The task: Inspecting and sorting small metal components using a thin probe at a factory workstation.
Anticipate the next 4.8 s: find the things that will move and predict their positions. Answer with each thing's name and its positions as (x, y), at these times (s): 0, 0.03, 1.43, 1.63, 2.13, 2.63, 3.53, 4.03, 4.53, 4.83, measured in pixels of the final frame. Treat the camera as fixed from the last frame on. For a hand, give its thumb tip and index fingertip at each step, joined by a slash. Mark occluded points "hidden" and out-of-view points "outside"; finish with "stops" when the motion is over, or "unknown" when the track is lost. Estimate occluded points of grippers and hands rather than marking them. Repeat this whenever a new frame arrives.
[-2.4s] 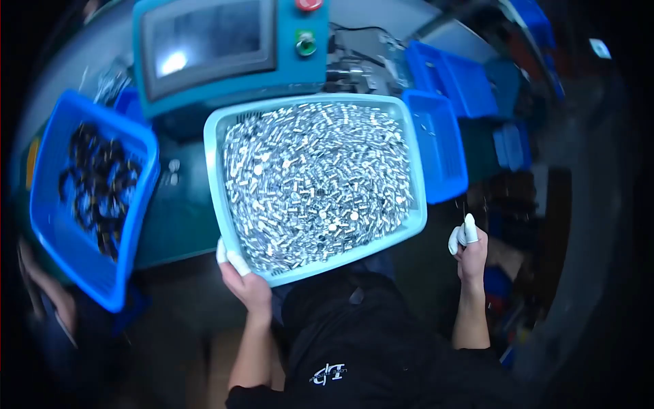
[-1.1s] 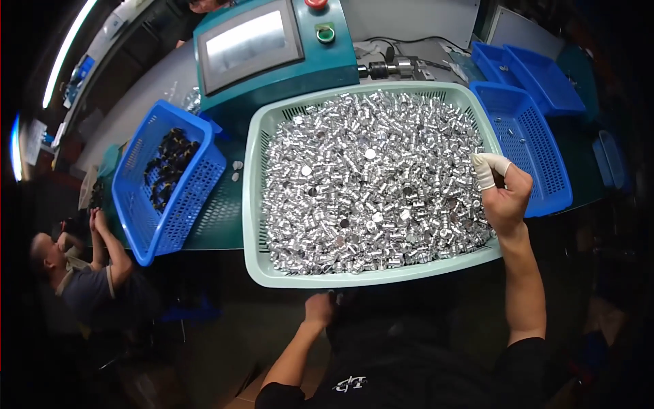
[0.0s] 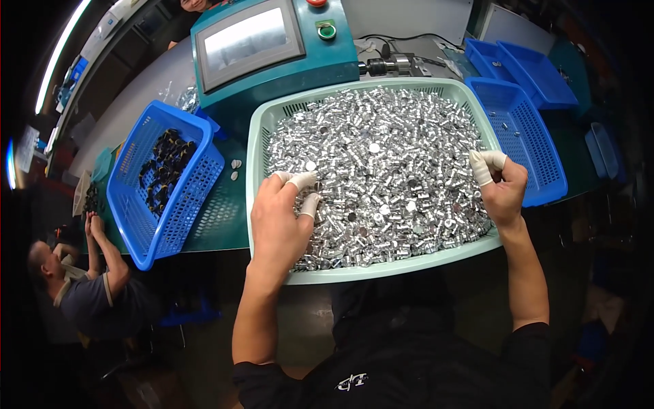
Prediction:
thin metal probe: (473, 149) (472, 147) (469, 175) (457, 215) (442, 247) (303, 325) (272, 330) (280, 323) (271, 328) (288, 318)
small silver metal component: hidden hidden (319, 229) (293, 221) (291, 259) (246, 314) (231, 324) (246, 323) (248, 335) (264, 327)
left hand: (310, 199)/(311, 178) (309, 198)/(311, 179) (324, 239)/(306, 221) (298, 230)/(280, 216) (288, 273)/(270, 241) (251, 335)/(232, 296) (228, 349)/(223, 303) (252, 345)/(241, 309) (257, 353)/(244, 323) (279, 348)/(262, 319)
right hand: (474, 155)/(475, 158) (474, 156)/(474, 159) (486, 193)/(483, 184) (471, 230)/(470, 219) (461, 250)/(458, 237) (349, 318)/(339, 315) (311, 328)/(308, 319) (318, 324)/(312, 315) (303, 325)/(297, 320) (312, 312)/(307, 307)

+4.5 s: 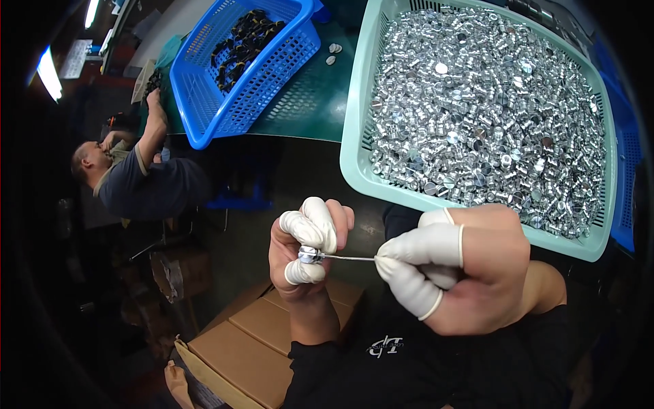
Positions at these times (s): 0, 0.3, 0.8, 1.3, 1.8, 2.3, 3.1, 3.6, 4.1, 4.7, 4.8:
thin metal probe: (350, 258) (372, 247) (456, 219) (323, 257) (327, 255) (337, 258) (325, 253) (327, 245) (331, 263) (347, 245) (345, 248)
small silver metal component: (310, 255) (335, 249) (238, 229) (269, 234) (281, 241) (306, 249) (275, 226) (284, 229) (299, 258) (272, 229) (277, 230)
left hand: (314, 281)/(309, 236) (345, 282)/(336, 237) (254, 250)/(249, 212) (253, 257)/(276, 214) (266, 264)/(288, 214) (305, 272)/(309, 228) (252, 243)/(279, 201) (266, 249)/(287, 205) (304, 280)/(297, 238) (302, 227)/(257, 223) (305, 224)/(261, 224)
right hand: (393, 264)/(392, 257) (405, 247)/(403, 240) (473, 243)/(475, 230) (376, 278)/(370, 259) (374, 275)/(373, 256) (379, 276)/(381, 266) (377, 271)/(376, 259) (381, 265)/(379, 254) (372, 271)/(371, 262) (401, 264)/(401, 252) (397, 267)/(397, 254)

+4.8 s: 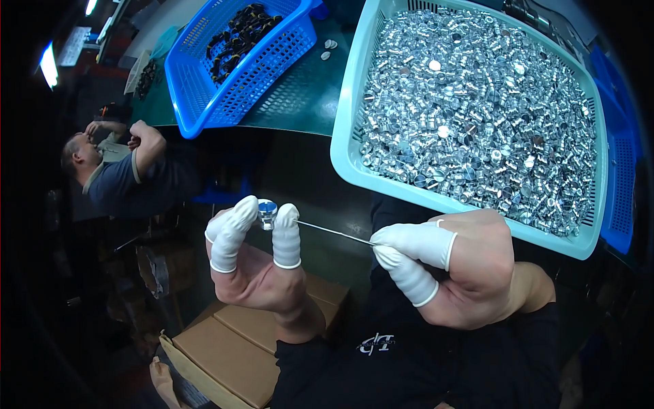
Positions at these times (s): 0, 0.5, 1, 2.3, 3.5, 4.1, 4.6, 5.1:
thin metal probe: (336, 233) (332, 232) (331, 221) (347, 238) (354, 253) (359, 253) (362, 267) (374, 260)
small silver metal component: (267, 214) (271, 211) (262, 201) (304, 222) (321, 250) (330, 252) (328, 265) (349, 265)
left hand: (295, 210)/(252, 206) (298, 208)/(253, 204) (289, 213)/(239, 192) (332, 250)/(289, 207) (348, 284)/(321, 242) (338, 260)/(330, 240) (329, 288)/(333, 252) (354, 269)/(350, 251)
right hand: (389, 253)/(389, 239) (385, 252)/(383, 238) (387, 242)/(380, 228) (403, 249)/(395, 239) (399, 258)/(398, 252) (394, 258)/(392, 262) (425, 275)/(393, 253) (406, 262)/(402, 262)

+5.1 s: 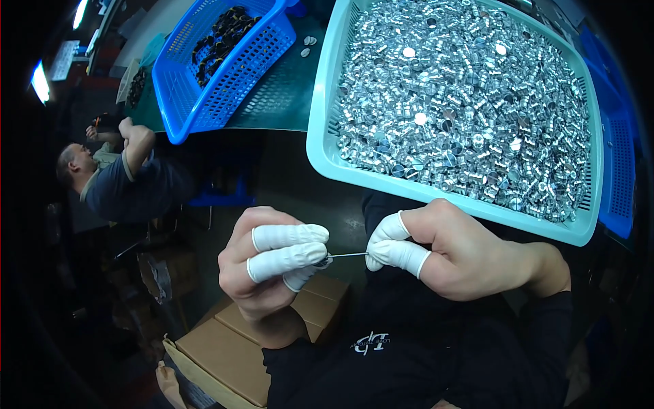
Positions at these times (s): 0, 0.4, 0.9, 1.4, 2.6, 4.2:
thin metal probe: (348, 255) (408, 178) (416, 160) (415, 162) (494, 156) (578, 199)
small silver metal component: (323, 261) (227, 224) (230, 213) (237, 224) hidden hidden
left hand: (329, 264)/(321, 246) (237, 248)/(218, 200) (203, 238)/(227, 181) (208, 244)/(238, 202) (265, 106)/(258, 104) (445, 80)/(451, 50)
right hand: (382, 256)/(378, 255) (440, 187)/(434, 181) (448, 174)/(444, 166) (451, 178)/(446, 171) (503, 179)/(509, 170) (585, 227)/(576, 226)

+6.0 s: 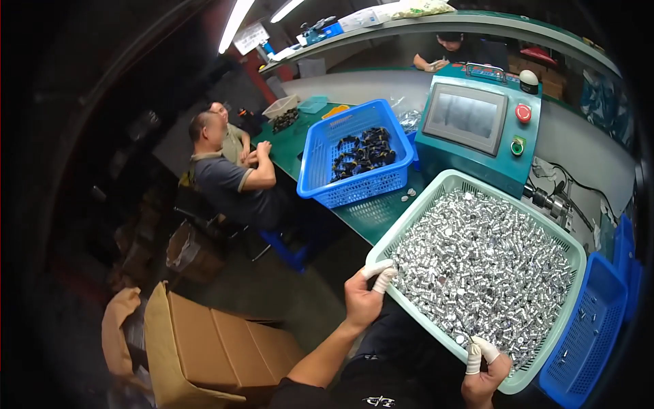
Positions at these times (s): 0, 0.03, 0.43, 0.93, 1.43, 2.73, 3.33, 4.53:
thin metal probe: (465, 331) (465, 332) (458, 338) (476, 331) hidden (356, 275) (365, 271) (356, 278)
left hand: (391, 272)/(390, 263) (397, 271)/(395, 262) (404, 261)/(398, 253) (407, 264)/(403, 254) (333, 250)/(349, 244) (328, 245)/(357, 245) (336, 247)/(360, 247) (340, 266)/(350, 263)
right hand: (466, 351)/(474, 339) (464, 352)/(475, 336) (466, 351)/(470, 345) (478, 345)/(481, 339) (514, 347)/(521, 337) (367, 302)/(376, 280) (380, 294)/(386, 283) (367, 294)/(369, 287)

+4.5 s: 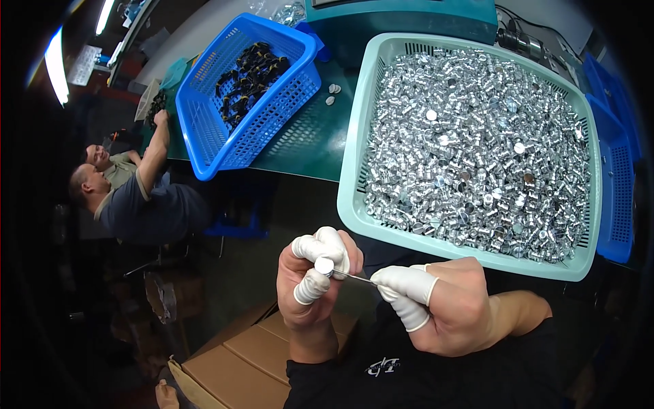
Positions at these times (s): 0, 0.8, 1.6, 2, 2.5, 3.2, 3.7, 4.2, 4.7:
thin metal probe: (355, 277) (366, 247) (368, 270) (388, 271) (403, 263) (392, 270) (363, 292) (352, 292) (312, 296)
small silver metal component: (326, 267) (337, 241) (346, 266) (351, 270) (372, 262) (364, 266) (329, 290) (224, 270) (259, 276)
left hand: (320, 280)/(330, 263) (324, 244)/(336, 229) (334, 265)/(342, 260) (348, 282)/(352, 261) (369, 275)/(371, 253) (365, 281)/(363, 255) (333, 308)/(335, 279) (204, 283)/(223, 256) (228, 291)/(264, 265)
right hand: (386, 291)/(384, 280) (408, 267)/(394, 257) (410, 286)/(389, 272) (401, 280)/(405, 270) (426, 267)/(422, 264) (420, 280)/(408, 271) (388, 299)/(380, 316) (386, 296)/(382, 293) (354, 308)/(343, 296)

